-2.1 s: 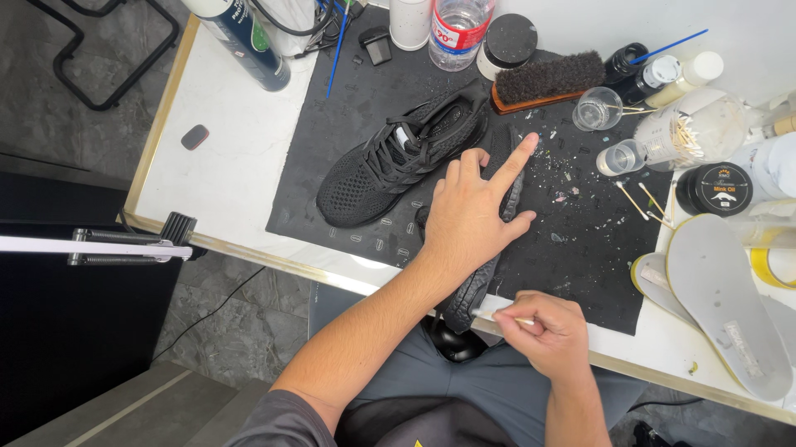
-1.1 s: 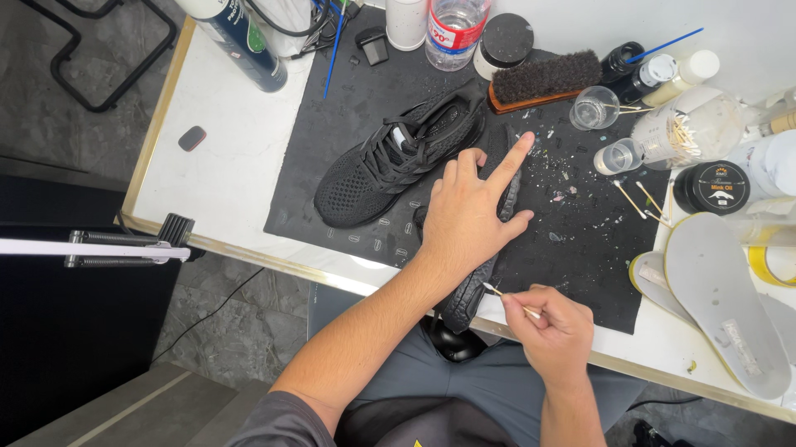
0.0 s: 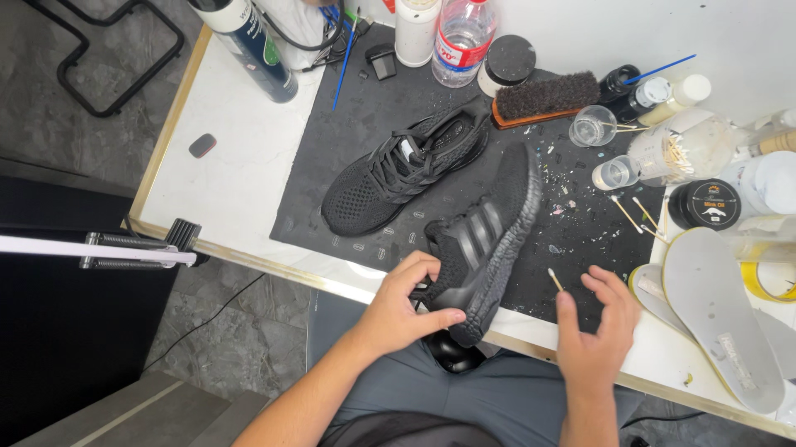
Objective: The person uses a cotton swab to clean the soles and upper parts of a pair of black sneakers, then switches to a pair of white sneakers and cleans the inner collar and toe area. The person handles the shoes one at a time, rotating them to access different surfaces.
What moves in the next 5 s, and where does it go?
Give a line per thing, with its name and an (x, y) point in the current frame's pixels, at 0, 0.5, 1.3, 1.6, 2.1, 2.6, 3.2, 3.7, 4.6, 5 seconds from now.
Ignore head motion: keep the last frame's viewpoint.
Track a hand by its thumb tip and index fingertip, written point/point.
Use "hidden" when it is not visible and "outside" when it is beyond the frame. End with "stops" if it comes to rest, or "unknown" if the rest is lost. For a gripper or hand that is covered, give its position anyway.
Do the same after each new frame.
black knit sneaker: (488, 242) (526, 248) (530, 250) (536, 250) (525, 252) (526, 241) (540, 253) (540, 254) (516, 251) (505, 297)
left hand: (462, 318)/(444, 277) (508, 328)/(503, 278) (488, 317)/(489, 320) (522, 380)/(523, 347) (511, 382)/(529, 360) (561, 300)/(563, 288) (551, 340)/(560, 330) (515, 339)/(541, 330) (533, 352)/(542, 334) (444, 221)/(417, 159)
right hand: (562, 297)/(585, 281) (497, 333)/(591, 277) (534, 333)/(625, 299) (529, 323)/(540, 305) (542, 334)/(549, 322) (571, 335)/(586, 320) (578, 355)/(587, 352) (536, 338)/(561, 310) (531, 340)/(573, 308) (541, 343)/(570, 297)

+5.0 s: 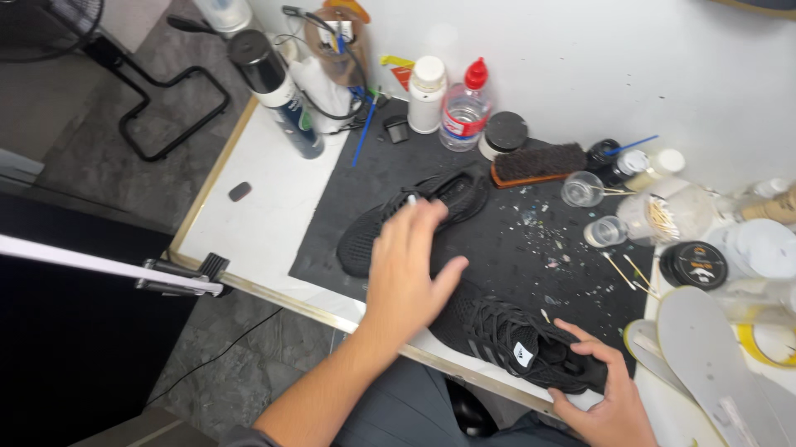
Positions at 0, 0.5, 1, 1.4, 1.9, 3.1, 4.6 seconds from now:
black knit sneaker: (512, 341) (430, 300) (451, 297) (442, 291) (389, 258) (369, 221) (369, 221)
black knit sneaker: (404, 211) (424, 234) (457, 233) (424, 166) stops
white sneaker: hidden hidden hidden outside outside (588, 349) (552, 331)
left hand: (458, 266)/(436, 213) (424, 267)/(433, 200) (442, 264)/(447, 214) (438, 338)/(444, 284) (438, 288)/(454, 278) (480, 249)/(506, 243) (465, 247)/(498, 218)
right hand: (548, 391)/(574, 346) (486, 333)/(494, 285) (532, 287)/(559, 267) outside outside outside/(646, 442) outside

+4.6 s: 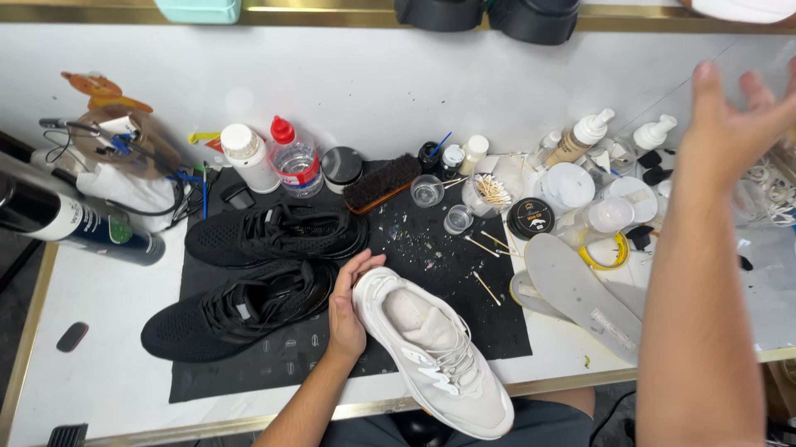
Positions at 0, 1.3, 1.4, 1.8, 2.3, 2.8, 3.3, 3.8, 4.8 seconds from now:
black knit sneaker: (240, 310) (240, 310) (240, 310) (240, 310) (240, 310) (240, 310) (250, 311) (258, 305) (708, 73)
black knit sneaker: (276, 235) (276, 235) (276, 235) (276, 235) (276, 235) (276, 235) (248, 252) (230, 232) (718, 26)
white sneaker: (433, 353) (422, 361) (429, 369) (430, 379) (435, 383) (423, 384) (423, 384) (423, 384) (427, 379)
white sneaker: (744, 9) (532, 331) (515, 330) (496, 314) (479, 312) (459, 306) stops
left hand: (338, 301)/(368, 253) (315, 314)/(347, 280) (315, 326)/(345, 290) (329, 355)/(347, 306) (332, 341)/(354, 298) (276, 343)/(290, 340) (206, 317)/(149, 313) (173, 342)/(143, 317) (345, 361)/(369, 307)
right hand: (676, 122)/(735, 94) (588, 367)/(624, 327) (569, 380)/(600, 336) (567, 360)/(575, 302) (550, 363)/(559, 304) (359, 259)/(349, 238) (334, 250)/(303, 242) (320, 261)/(298, 246) (651, 204)/(663, 177)

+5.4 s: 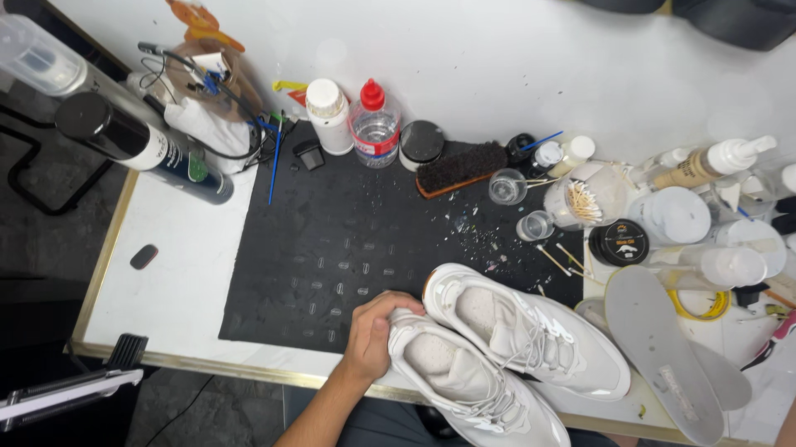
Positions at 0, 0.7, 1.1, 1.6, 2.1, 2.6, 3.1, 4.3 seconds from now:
white sneaker: (470, 386) (383, 339) (383, 338) (305, 311) (306, 297) (289, 282) stops
white sneaker: (526, 332) (498, 354) (481, 356) (422, 367) (416, 356) (402, 354) (424, 375) (417, 388)
left hand: (379, 318)/(419, 311) (289, 234)/(325, 227) (342, 274)/(332, 245) (305, 235)/(309, 211) (336, 354)/(263, 298) (333, 367)/(308, 339) (425, 428)/(387, 348) (415, 293)/(421, 270)
right hand: (704, 269)/(729, 243) (551, 394)/(581, 312) (513, 393)/(558, 321) (431, 399)/(490, 334) (451, 373)/(485, 330) (500, 324)/(510, 298) (483, 317)/(482, 274) (471, 319)/(467, 290)

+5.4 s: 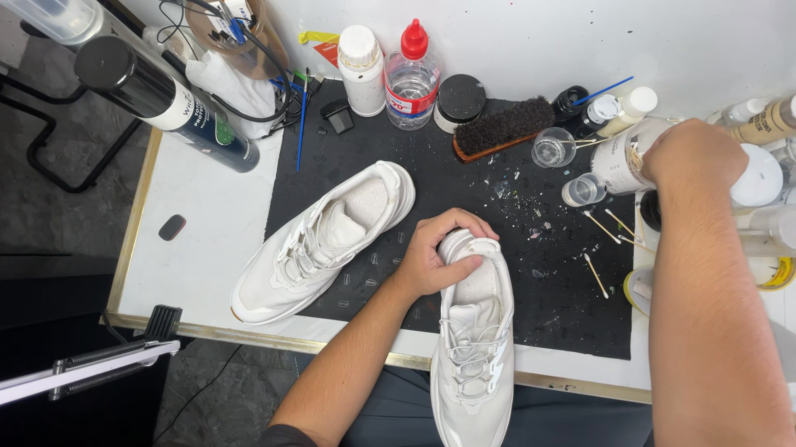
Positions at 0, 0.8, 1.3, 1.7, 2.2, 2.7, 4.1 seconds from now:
wooden cotton swab: hidden hidden (568, 169) (559, 160) (557, 205) (502, 278) (520, 279)
left hand: (481, 260)/(481, 238) (483, 251)/(479, 244) (487, 250)/(482, 244) (488, 263)/(497, 242) (484, 261)/(487, 240) (476, 259)/(464, 241) (485, 261)/(488, 242)
right hand: (660, 154)/(676, 154) (708, 183)/(717, 181) (591, 168)/(592, 157) (576, 165)/(574, 155) (572, 219)/(569, 208) (499, 280)/(504, 275) (510, 273)/(515, 270)

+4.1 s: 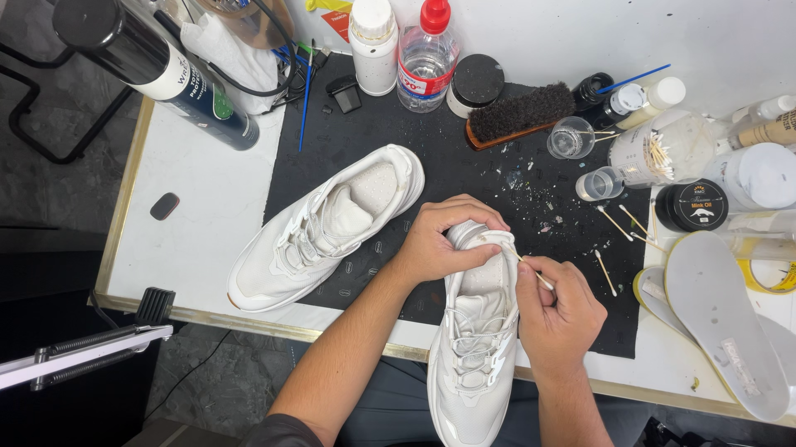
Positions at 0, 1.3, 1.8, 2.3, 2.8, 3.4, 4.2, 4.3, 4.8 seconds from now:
wooden cotton swab: (532, 271) (555, 276) (550, 275) stops
left hand: (496, 251)/(500, 231) (487, 249)/(495, 235) (494, 246)/(497, 239) (489, 247)/(494, 233) (492, 248)/(502, 232) (470, 207)/(477, 205) (493, 208)/(490, 212) (482, 201)/(492, 206) (510, 245)/(495, 235)
right hand: (522, 264)/(528, 261) (561, 284)/(559, 284) (557, 285)/(553, 284) (559, 282)/(551, 282) (557, 283)/(549, 283) stops

